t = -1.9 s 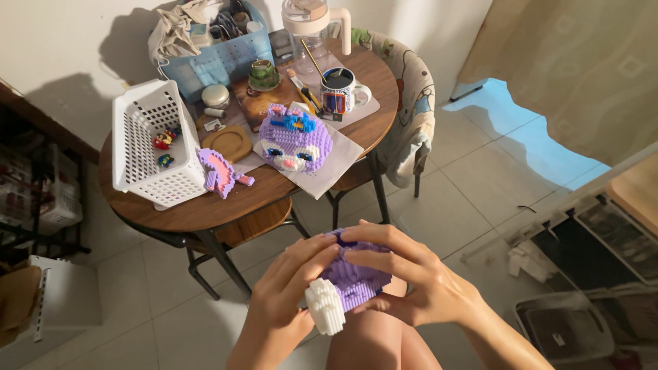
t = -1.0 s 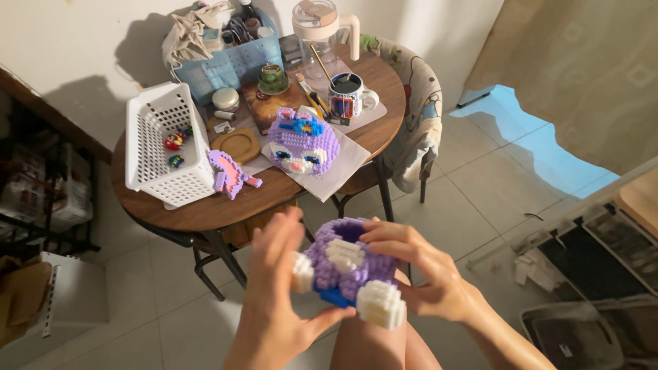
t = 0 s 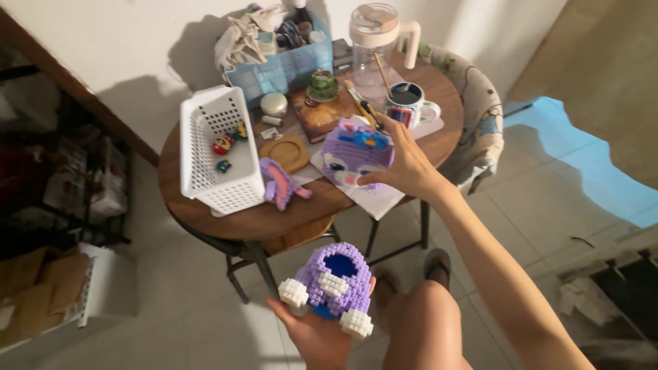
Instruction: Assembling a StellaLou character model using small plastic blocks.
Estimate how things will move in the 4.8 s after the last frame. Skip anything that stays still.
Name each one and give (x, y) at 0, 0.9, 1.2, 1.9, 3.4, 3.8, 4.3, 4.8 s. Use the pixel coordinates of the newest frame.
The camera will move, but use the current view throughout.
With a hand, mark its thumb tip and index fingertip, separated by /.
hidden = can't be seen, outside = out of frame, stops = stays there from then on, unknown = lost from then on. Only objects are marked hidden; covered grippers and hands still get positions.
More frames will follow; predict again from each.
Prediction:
purple block body with white feet: (331, 286) (363, 309) (369, 335) (365, 355) (352, 369) stops
purple block rabbit head with blue bow: (357, 154) (399, 202) (403, 246) (388, 276) (375, 290) (375, 290) (377, 288) (375, 281)
left hand: (270, 303)/(327, 262) (303, 299)/(352, 271) (306, 324)/(358, 292) (306, 347)/(349, 313) (293, 361)/(323, 315) (294, 357)/(324, 315) (297, 354)/(327, 312) (291, 358)/(324, 310)
right hand: (361, 184)/(379, 116) (429, 194)/(419, 179) (422, 243)/(414, 194) (401, 273)/(391, 218) (389, 308)/(380, 231) (388, 310)/(379, 235) (387, 308)/(378, 236) (394, 301)/(379, 237)

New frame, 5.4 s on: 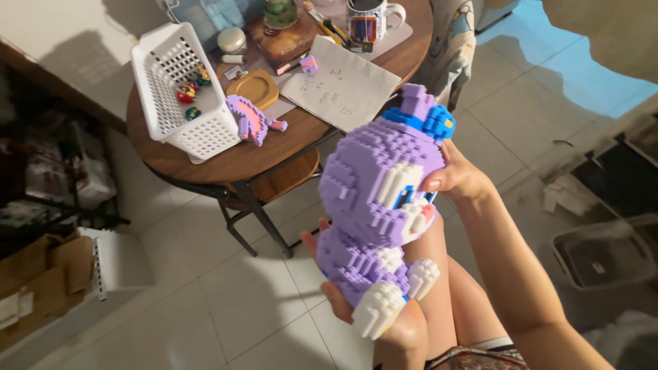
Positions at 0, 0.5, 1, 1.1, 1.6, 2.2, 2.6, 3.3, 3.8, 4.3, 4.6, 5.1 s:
purple block body with white feet: (368, 277) (368, 284) (367, 290) (365, 288) (362, 284) (352, 270) (353, 268) (352, 271) (352, 272) (352, 276) (351, 269) (354, 267)
purple block rabbit head with blue bow: (382, 180) (391, 186) (381, 190) (372, 194) (368, 196) (346, 181) (348, 178) (344, 181) (343, 183) (349, 186) (351, 178) (352, 181)
right hand: (431, 185)/(395, 131) (444, 196)/(403, 136) (424, 211)/(389, 133) (420, 216)/(387, 128) (396, 209)/(378, 134) (367, 173)/(353, 113) (367, 163)/(351, 112) (365, 170)/(339, 129) (359, 175)/(333, 131) (367, 181)/(344, 129) (368, 165)/(348, 126) (365, 165)/(345, 106)

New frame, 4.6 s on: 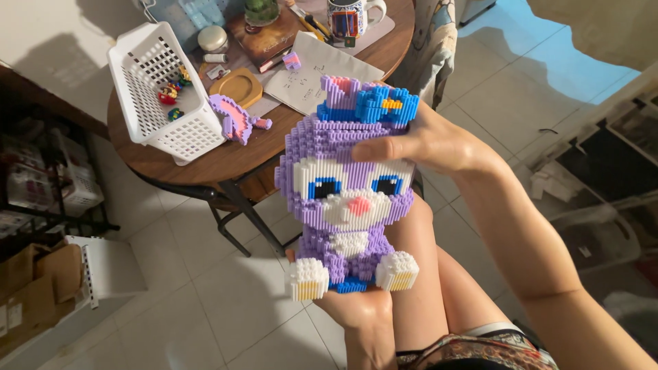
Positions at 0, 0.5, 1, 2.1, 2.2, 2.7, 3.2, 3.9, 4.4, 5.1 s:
purple block body with white feet: (349, 259) (351, 257) (352, 253) (352, 244) (353, 243) (356, 247) (347, 251) (343, 252) (362, 251) (399, 244)
purple block rabbit head with blue bow: (347, 166) (347, 169) (349, 165) (335, 154) (337, 150) (339, 157) (338, 165) (351, 161) (376, 172) (419, 180)
left hand: (287, 257)/(323, 214) (290, 256)/(324, 213) (291, 254)/(324, 211) (288, 254)/(309, 202) (289, 253)/(310, 202) (292, 257)/(313, 204) (289, 255)/(313, 210) (283, 250)/(311, 208) (313, 232)/(339, 200) (360, 215)/(377, 215)
right hand: (363, 152)/(341, 113) (360, 152)/(337, 93) (359, 149)/(339, 113) (346, 126)/(324, 110) (350, 121)/(330, 111) (355, 137)/(328, 111) (352, 155)/(327, 109) (362, 158)/(338, 99) (392, 190)/(385, 124) (429, 204)/(418, 153)

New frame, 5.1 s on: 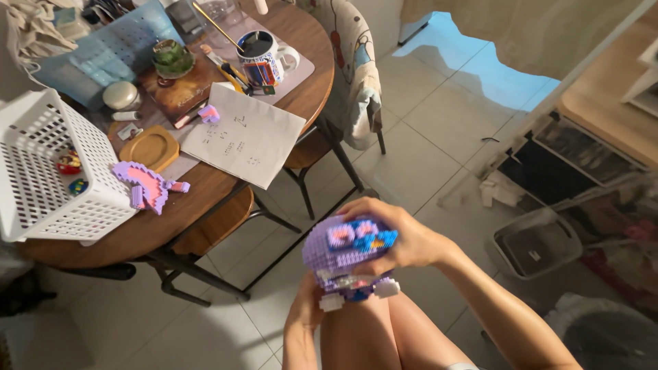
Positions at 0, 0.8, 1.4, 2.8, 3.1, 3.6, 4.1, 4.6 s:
purple block body with white feet: (356, 291) (352, 298) (362, 297) (363, 290) (360, 294) (343, 313) (321, 307) (324, 304)
purple block rabbit head with blue bow: (347, 249) (342, 257) (353, 260) (352, 259) (348, 261) (339, 271) (306, 271) (311, 264)
left hand: (312, 265)/(331, 261) (333, 264)/(319, 226) (339, 273)/(337, 239) (340, 273)/(336, 244) (348, 275)/(339, 239) (339, 288)/(327, 248) (315, 300)/(293, 253) (321, 283)/(293, 248)
right hand: (361, 274)/(344, 218) (356, 285)/(339, 230) (374, 294)/(343, 233) (376, 245)/(356, 245) (369, 246)/(349, 245) (270, 187)/(263, 184) (154, 184)/(167, 160) (175, 157)/(182, 145)

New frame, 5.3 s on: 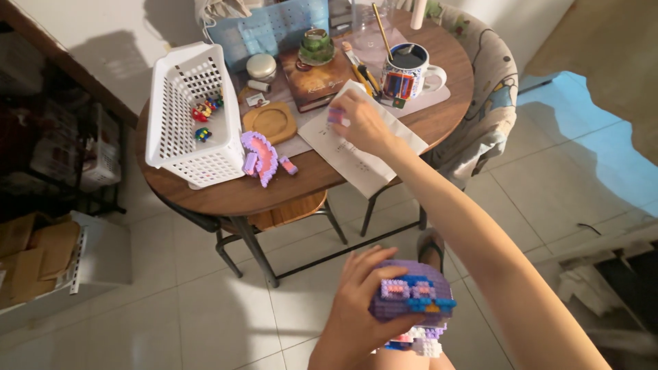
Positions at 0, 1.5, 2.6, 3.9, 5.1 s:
purple block body with white feet: (416, 340) (424, 351) (427, 347) (427, 346) (422, 355)
purple block rabbit head with blue bow: (411, 295) (431, 300) (431, 296) (430, 301) (428, 311)
small purple and pink block ear segment: (337, 115) (444, 271) (474, 260) (460, 275) (445, 291)
left hand: (421, 318)/(402, 270) (445, 304)/(432, 267) (440, 300)/(427, 265) (441, 304)/(424, 265) (443, 328)/(426, 280)
right hand: (333, 126)/(332, 108) (451, 273)/(448, 262) (473, 269)/(469, 246) (455, 280)/(440, 265) (449, 300)/(443, 287)

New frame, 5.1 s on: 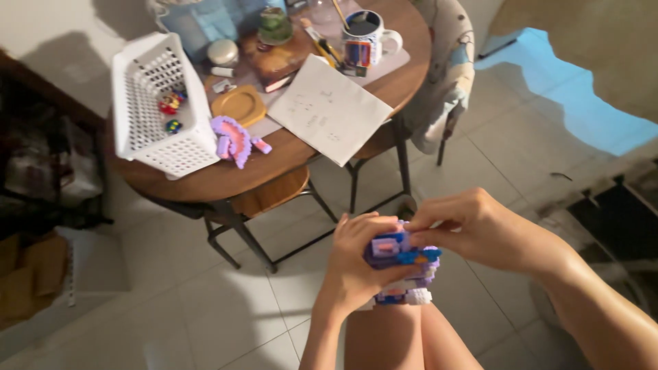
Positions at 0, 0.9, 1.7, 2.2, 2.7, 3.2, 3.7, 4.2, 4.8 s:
purple block body with white feet: (399, 296) (369, 292) (382, 291) (401, 293) (400, 291) (397, 288) stops
purple block rabbit head with blue bow: (401, 257) (368, 256) (382, 250) (403, 260) (402, 265) (400, 266) (395, 272) (398, 258) (397, 258)
long purple and pink block ear: (232, 139) (227, 139) (300, 113) (362, 219) (349, 232) (341, 232) (333, 238) (347, 235) (352, 230)
small purple and pink block ear segment: (411, 232) (382, 247) (400, 235) hidden hidden hidden hidden hidden hidden
left hand: (416, 270)/(397, 228) (378, 273)/(369, 249) (390, 258)/(374, 233) (399, 253)/(393, 242) (393, 248)/(386, 244) (390, 247)/(385, 249) (382, 244)/(378, 242) (392, 246)/(387, 228) (396, 240)/(389, 222)
right hand: (416, 241)/(410, 230) (235, 140)/(250, 141) (316, 111)/(319, 102) (381, 231)/(381, 211) (360, 242)/(368, 219) (361, 240)/(365, 221) (362, 249)/(360, 230) (389, 242)/(379, 225) (383, 244)/(377, 226)

